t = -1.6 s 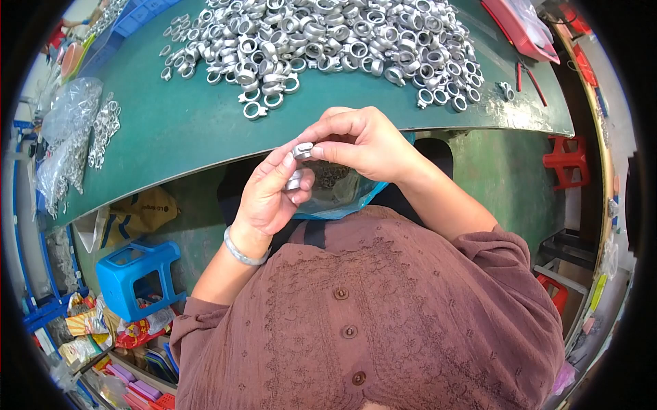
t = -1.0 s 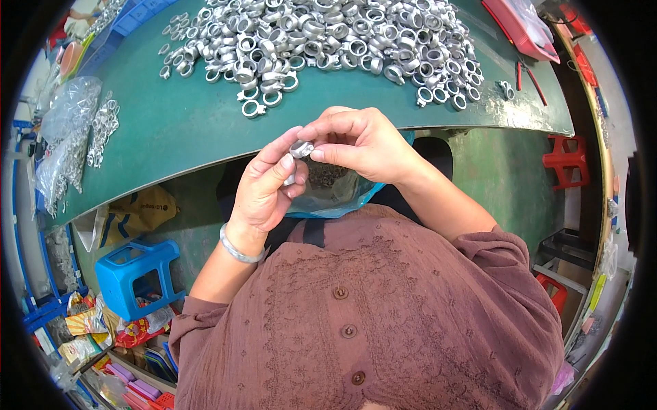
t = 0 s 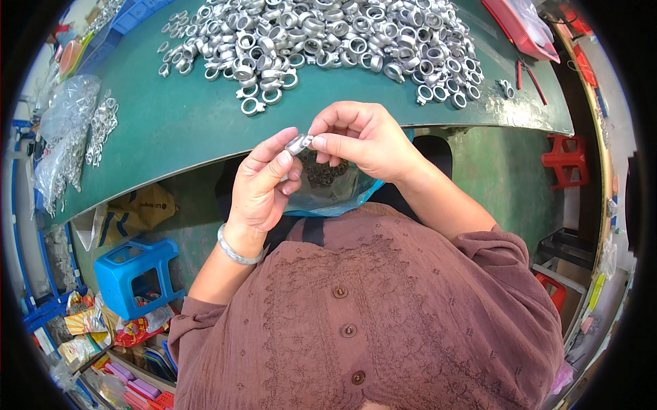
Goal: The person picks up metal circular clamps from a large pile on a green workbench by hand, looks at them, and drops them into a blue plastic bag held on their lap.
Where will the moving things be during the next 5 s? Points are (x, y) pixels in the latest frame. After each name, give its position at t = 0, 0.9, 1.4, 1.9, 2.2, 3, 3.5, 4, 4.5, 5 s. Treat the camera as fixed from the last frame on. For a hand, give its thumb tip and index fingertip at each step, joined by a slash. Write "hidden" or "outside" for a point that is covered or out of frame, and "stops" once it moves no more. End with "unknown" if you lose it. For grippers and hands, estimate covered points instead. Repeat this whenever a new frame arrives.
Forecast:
left hand: (286, 156)/(291, 131) (285, 152)/(296, 137) (279, 147)/(298, 139) (278, 146)/(300, 140) (281, 144)/(301, 136) (291, 152)/(290, 153) stops
right hand: (317, 140)/(313, 136) (318, 136)/(312, 136) (317, 135)/(311, 136) (306, 161)/(298, 150) (305, 165)/(299, 160) (306, 158)/(300, 152) (309, 158)/(303, 151) (309, 155)/(306, 146) stops

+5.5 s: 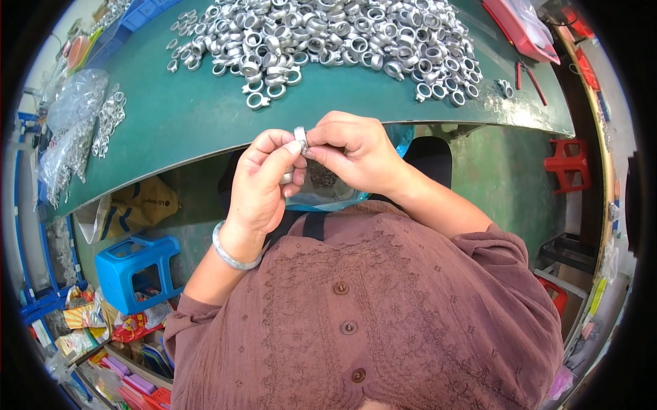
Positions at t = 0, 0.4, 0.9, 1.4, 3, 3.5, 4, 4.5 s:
silver metal ring clamp: (301, 138) (302, 138) (296, 131) (298, 141) (296, 148) (299, 150) (299, 150) (272, 127)
left hand: (290, 142)/(293, 144) (289, 142)/(293, 145) (289, 131)/(310, 124) (277, 129)/(306, 145) (274, 133)/(305, 152) (284, 140)/(304, 147) (288, 147)/(304, 144) (268, 132)/(274, 117)
right hand: (313, 151)/(311, 143) (312, 149)/(310, 145) (305, 145)/(303, 141) (316, 119)/(310, 118) (306, 129)/(302, 133) (313, 142)/(304, 137) (312, 145)/(305, 140) (291, 136)/(277, 119)

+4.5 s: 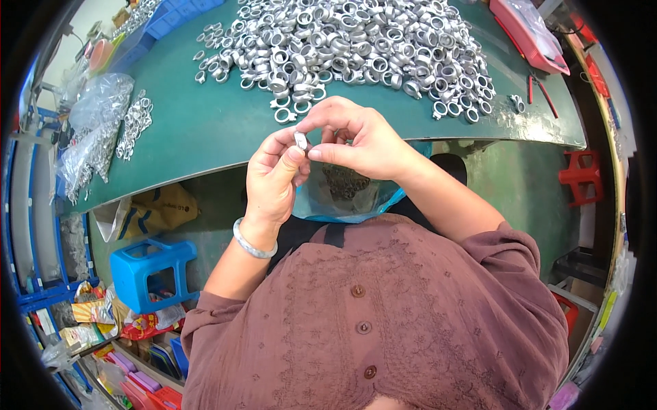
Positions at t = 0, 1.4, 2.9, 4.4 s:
silver metal ring clamp: hidden (274, 160) (281, 176) (278, 172)
left hand: (297, 146)/(302, 131) (301, 153)/(294, 143) (308, 158)/(300, 152) (302, 156)/(298, 143)

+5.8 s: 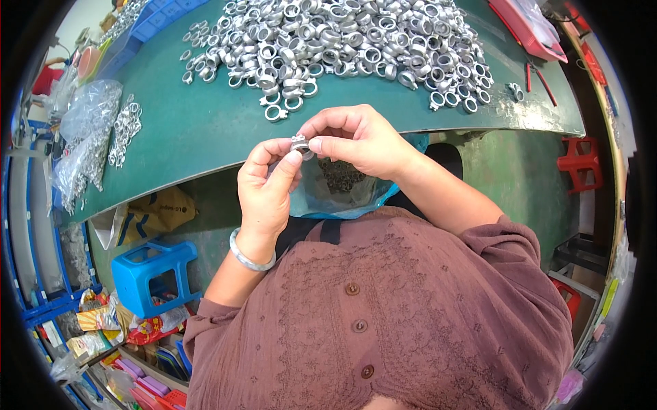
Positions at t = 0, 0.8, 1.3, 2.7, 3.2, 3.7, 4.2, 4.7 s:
silver metal ring clamp: (301, 146) (288, 140) (291, 130) hidden (302, 131) (301, 133) (302, 133) (295, 131)
silver metal ring clamp: (274, 169) (263, 156) (264, 146) hidden (274, 147) (273, 148) stops
silver metal ring clamp: hidden hidden (303, 107) (310, 119) stops
left hand: (293, 154)/(293, 144) (281, 147)/(281, 139) (287, 135)/(284, 125) unknown
right hand: (315, 142)/(303, 138) (306, 94)/(299, 87) (311, 109)/(307, 99) (317, 123)/(305, 109) stops

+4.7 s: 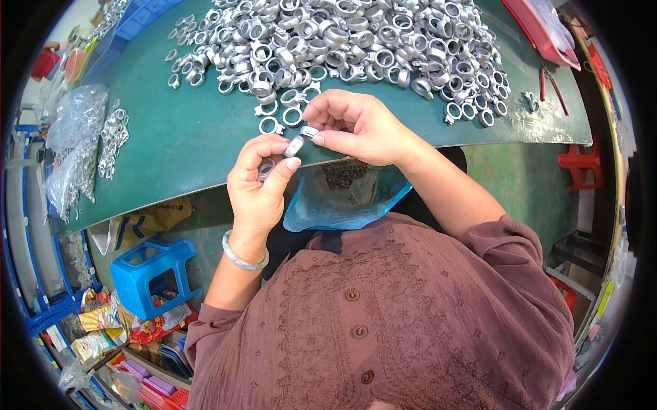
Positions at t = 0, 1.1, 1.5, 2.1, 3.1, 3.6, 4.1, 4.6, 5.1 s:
silver metal ring clamp: (294, 147) (267, 138) (268, 141) (301, 165) (350, 185) (348, 184) (349, 183) (356, 184) (357, 190)
silver metal ring clamp: (310, 132) (312, 129) (311, 130) (310, 117) (297, 142) stops
left hand: (295, 162)/(285, 150) (267, 146)/(264, 144) (264, 150)/(262, 148) (291, 169)/(293, 163) (341, 191)/(338, 180) (336, 192)/(334, 180) (337, 192)/(335, 179) (342, 192)/(341, 180) (345, 192)/(344, 181)
right hand: (319, 138)/(306, 122) (318, 133)/(309, 125) (317, 134)/(306, 124) (328, 118)/(320, 103) unknown

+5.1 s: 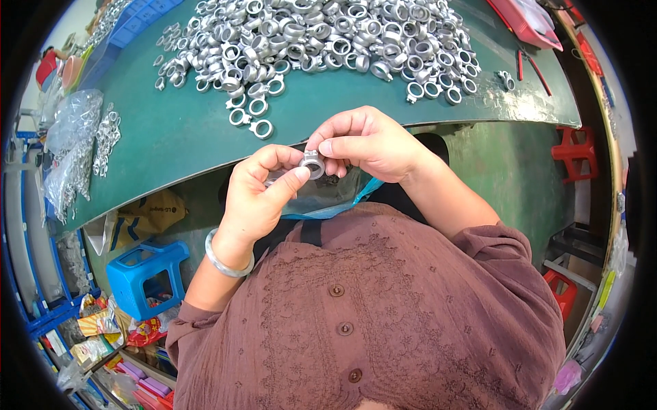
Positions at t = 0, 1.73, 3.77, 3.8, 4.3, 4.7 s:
silver metal ring clamp: (312, 166) (504, 77) stops
left hand: (306, 172)/(305, 162) (297, 165)/(300, 159) (304, 155)/(308, 138) (304, 155)/(309, 138) (301, 157)/(309, 139) (298, 155)/(309, 144)
right hand: (324, 144)/(312, 151) (454, 93)/(450, 79) (319, 157)/(316, 158) (319, 157)/(316, 158) (321, 159)/(321, 162) (323, 154)/(319, 158)

